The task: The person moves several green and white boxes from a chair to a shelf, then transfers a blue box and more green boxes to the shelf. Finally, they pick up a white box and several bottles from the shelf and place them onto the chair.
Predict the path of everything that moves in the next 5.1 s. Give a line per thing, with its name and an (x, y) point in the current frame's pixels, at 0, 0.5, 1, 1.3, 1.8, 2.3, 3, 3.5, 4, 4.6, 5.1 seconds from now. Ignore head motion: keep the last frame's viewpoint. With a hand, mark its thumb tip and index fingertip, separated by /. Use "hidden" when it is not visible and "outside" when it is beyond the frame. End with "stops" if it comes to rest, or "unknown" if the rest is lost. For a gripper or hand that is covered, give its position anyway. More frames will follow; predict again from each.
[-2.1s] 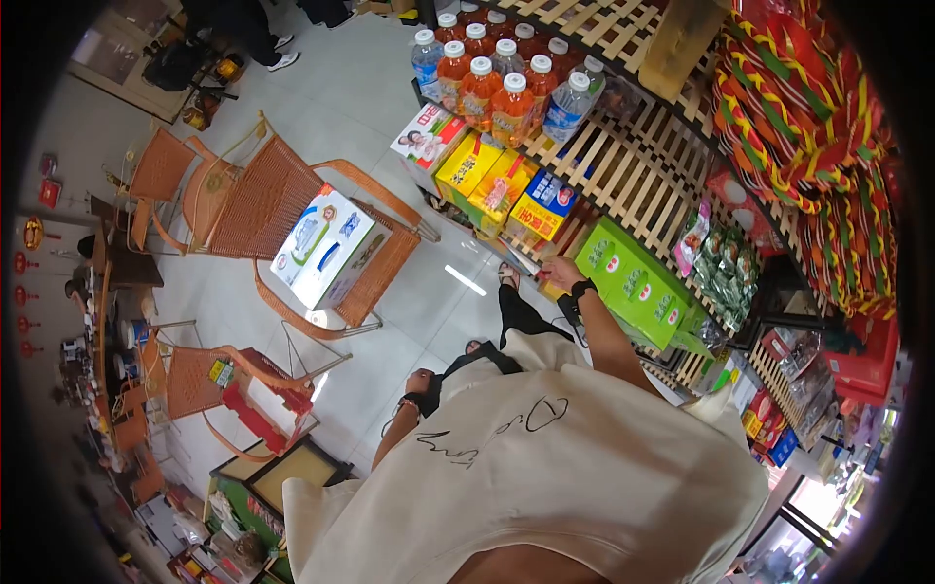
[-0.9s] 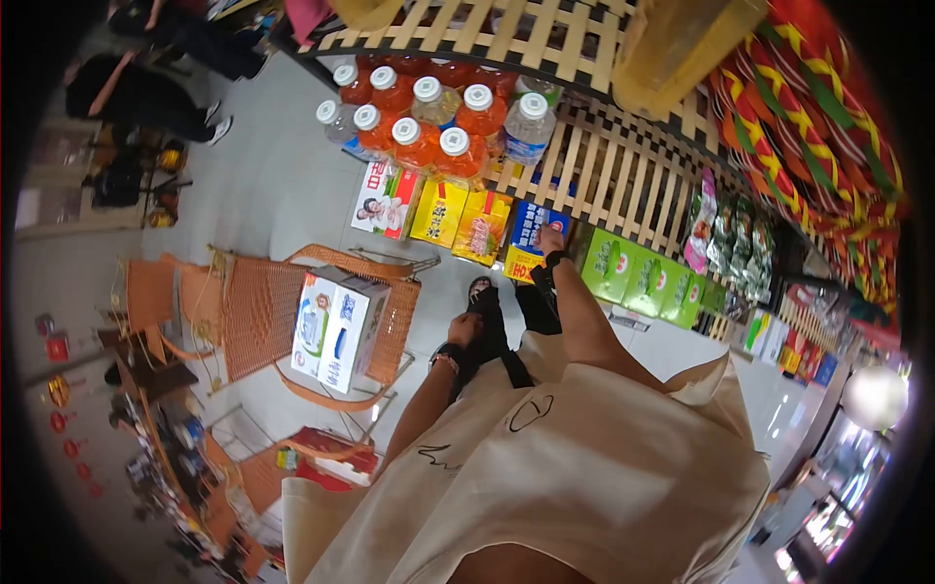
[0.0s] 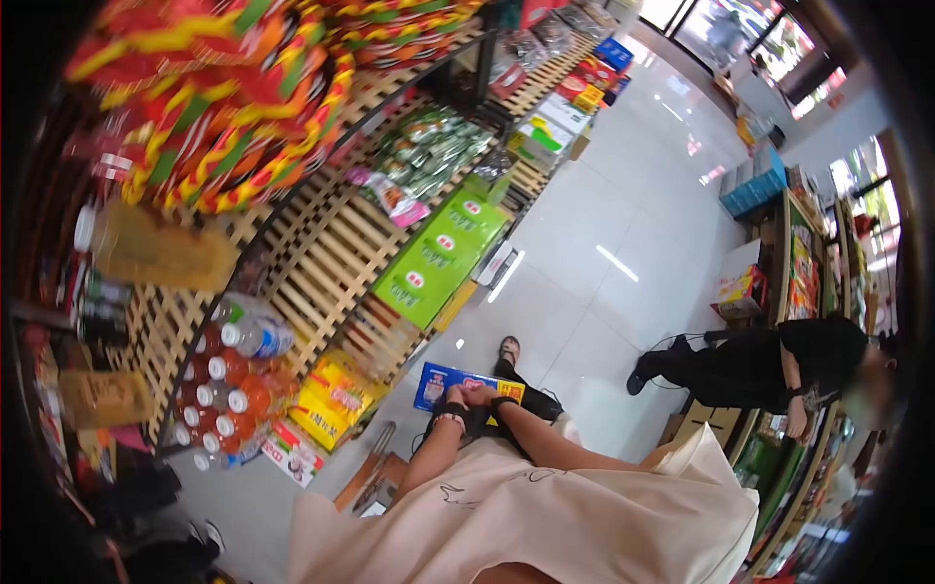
blue and yellow carton: (465, 390) (529, 319) (575, 272) (579, 243) (573, 183) (556, 162) (535, 141) (535, 155) stops
left hand: (452, 380)/(463, 384) (529, 316)/(533, 326) (581, 280)/(581, 287) (584, 249)/(585, 255) (582, 182)/(584, 185) (563, 154)/(565, 158) (535, 127)/(537, 132) (554, 144)/(544, 144) (559, 167)/(557, 173) (578, 245)/(576, 245) (644, 401)/(640, 398)
right hand: (456, 385)/(467, 388) (535, 335)/(535, 336) (576, 290)/(573, 297) (581, 255)/(578, 264) (581, 179)/(585, 194) (567, 153)/(567, 166) (546, 124)/(540, 129) (603, 156)/(601, 162) (594, 140)/(592, 146) (585, 170)/(590, 170) (573, 309)/(568, 310)

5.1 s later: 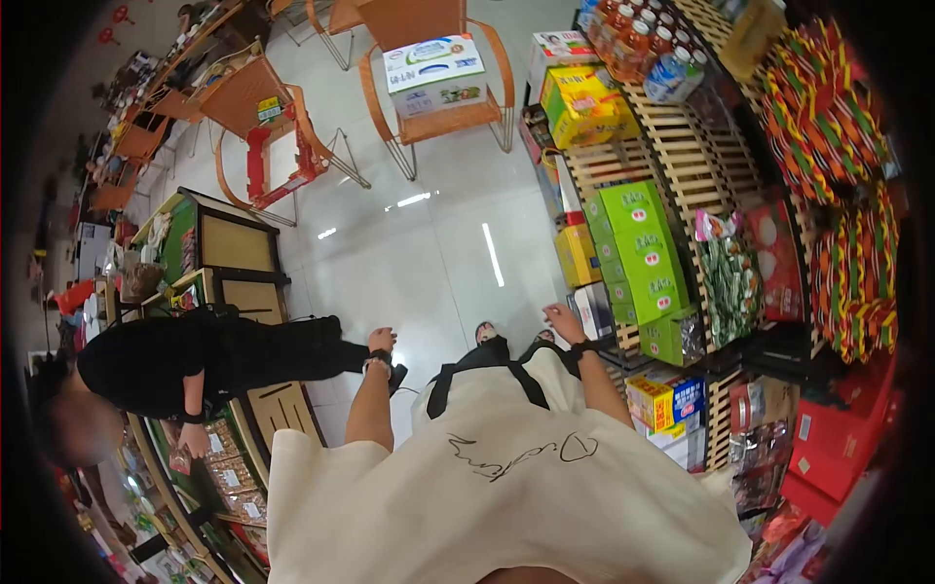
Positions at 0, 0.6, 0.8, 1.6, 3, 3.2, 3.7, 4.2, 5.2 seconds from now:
white milk carton with blue handle: (437, 82) (437, 82) (437, 82) (437, 82) (435, 80) (437, 77) (439, 79) (438, 87) (503, 179)
left hand: (387, 327)/(392, 328) (414, 262)/(417, 266) (417, 214)/(421, 219) (433, 78)/(431, 79) (447, 65)/(439, 72) (451, 64)/(441, 71) (450, 64)/(441, 74) (443, 73)/(430, 80) (519, 169)/(501, 168)
right hand: (547, 311)/(546, 310) (573, 275)/(574, 281) (556, 232)/(557, 241) (542, 207)/(540, 212) (451, 158)/(451, 163) (416, 152)/(414, 158) (432, 137)/(430, 143) (414, 135)/(413, 140) (458, 172)/(468, 192)

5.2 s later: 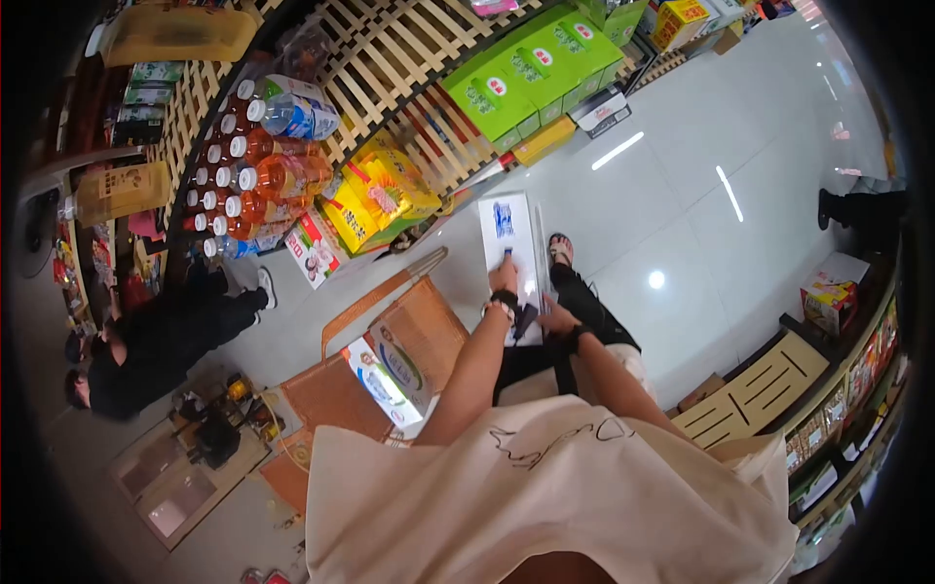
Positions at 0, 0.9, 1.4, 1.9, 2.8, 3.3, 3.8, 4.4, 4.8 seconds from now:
white milk carton with blue handle: (510, 260) (445, 199) (427, 169) (421, 170) (410, 155) (417, 157) (419, 149) (410, 152) (410, 152)
left hand: (508, 254)/(515, 274) (440, 195)/(450, 205) (413, 162)/(424, 177) (398, 149)/(408, 160) (381, 132)/(386, 135) (393, 134)/(396, 140) (402, 130)/(389, 137) (477, 76)/(481, 82) (472, 79)/(476, 85)
right hand: (532, 319)/(544, 296) (479, 244)/(489, 233) (463, 223)/(470, 223) (464, 199)/(478, 185) (513, 146)/(514, 154) (511, 148)/(512, 154) (533, 140)/(529, 146) (592, 148)/(586, 148) (640, 81)/(634, 90)

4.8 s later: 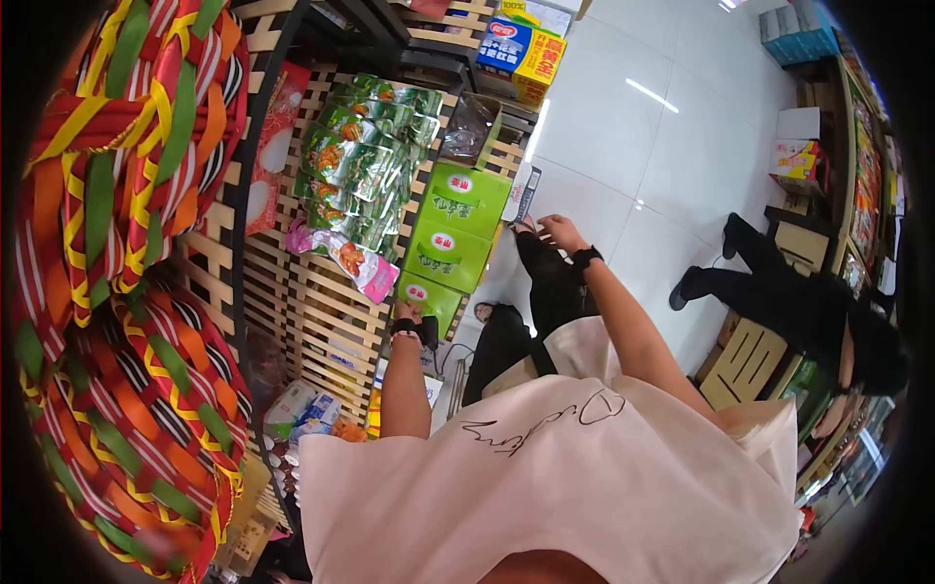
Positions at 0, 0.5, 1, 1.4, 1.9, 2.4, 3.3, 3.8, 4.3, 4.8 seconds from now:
white milk carton with blue and green oval logo: (478, 488) (478, 488) (478, 488) (478, 488) (478, 488) (478, 488) (478, 488) (483, 488) (487, 482) (524, 452)
green gift box: (425, 304) (447, 344) (455, 309) (456, 232) (450, 218) stops
left hand: (398, 294)/(406, 302) (433, 348)/(434, 357) (450, 307)/(453, 330) (459, 227)/(459, 244) (454, 347)/(451, 339) (551, 474)/(553, 467) (539, 498)/(540, 492) (479, 509)/(479, 507) (490, 503)/(490, 498) (521, 487)/(526, 480)
right hand: (540, 219)/(539, 224) (527, 222)/(525, 228) (507, 211)/(504, 235) (516, 187)/(520, 216) (512, 221)/(512, 223) (484, 372)/(488, 369) (492, 490)/(496, 486) (474, 501)/(478, 503) (482, 493)/(489, 495) (519, 460)/(527, 463)

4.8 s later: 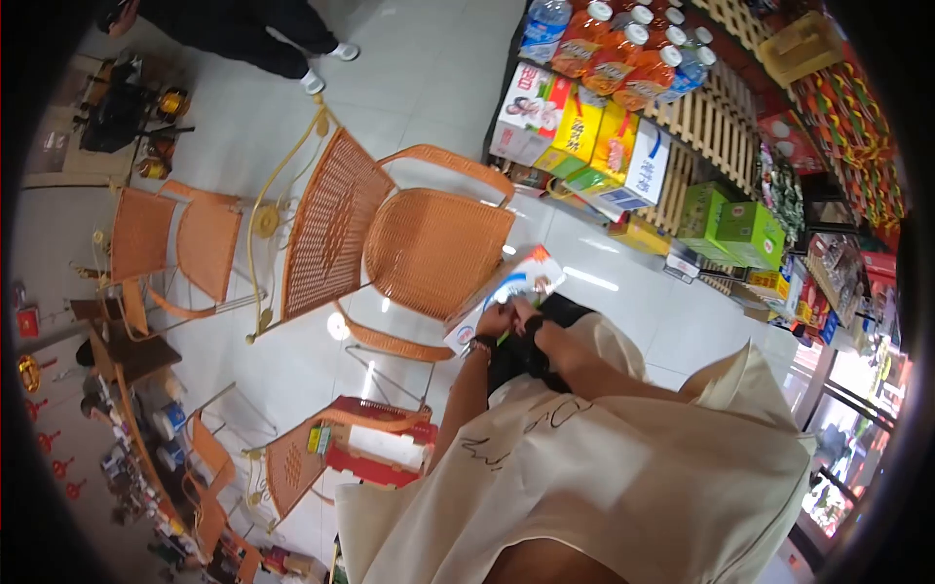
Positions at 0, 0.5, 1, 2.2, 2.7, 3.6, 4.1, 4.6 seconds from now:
white milk carton with blue and green oval logo: (505, 298) (556, 315) (604, 301) (651, 250) (674, 212) (661, 183) stops
left hand: (514, 306)/(508, 311) (572, 332)/(562, 327) (626, 317)/(613, 312) (679, 264)/(665, 262) (692, 216)/(680, 220) (674, 177)/(671, 178) (679, 165)/(675, 170) (657, 213)/(649, 218)
right hand: (510, 294)/(508, 306) (568, 314)/(562, 319) (628, 302)/(621, 307) (662, 252)/(658, 255) (689, 207)/(685, 214) (705, 211)/(701, 216) (714, 224)/(706, 228) (685, 211)/(679, 217)

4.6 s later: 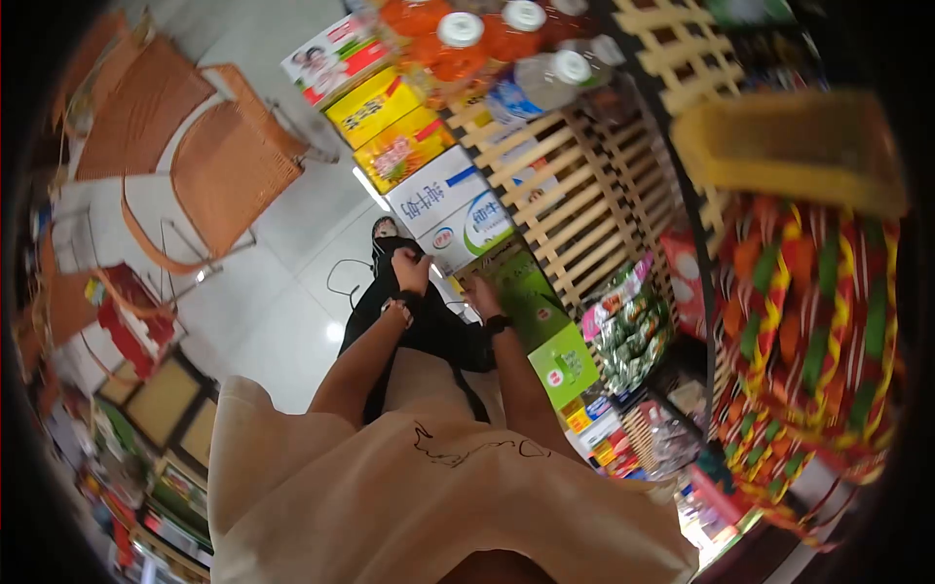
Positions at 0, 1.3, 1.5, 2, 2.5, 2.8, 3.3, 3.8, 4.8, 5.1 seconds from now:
green gift box: (562, 365) (562, 365) (562, 365) (562, 365) (562, 365) (562, 365) (562, 365) (562, 365) (506, 368) (462, 367)
left hand: (426, 255)/(411, 254) (429, 250)/(447, 249) (428, 253)/(445, 251) (428, 251)/(443, 251) (400, 252)/(404, 252) (334, 276)/(336, 277) (336, 308)/(336, 307) (509, 351)/(513, 346) (534, 393)/(514, 390) (492, 384)/(475, 396)
right hand: (471, 274)/(465, 276) (531, 214)/(527, 209) (501, 229)/(489, 226) (472, 246)/(466, 243) (465, 254)/(456, 250) (424, 284)/(422, 286) (464, 326)/(458, 322) (521, 401)/(515, 392) (547, 416)/(544, 407) (543, 401)/(537, 394)

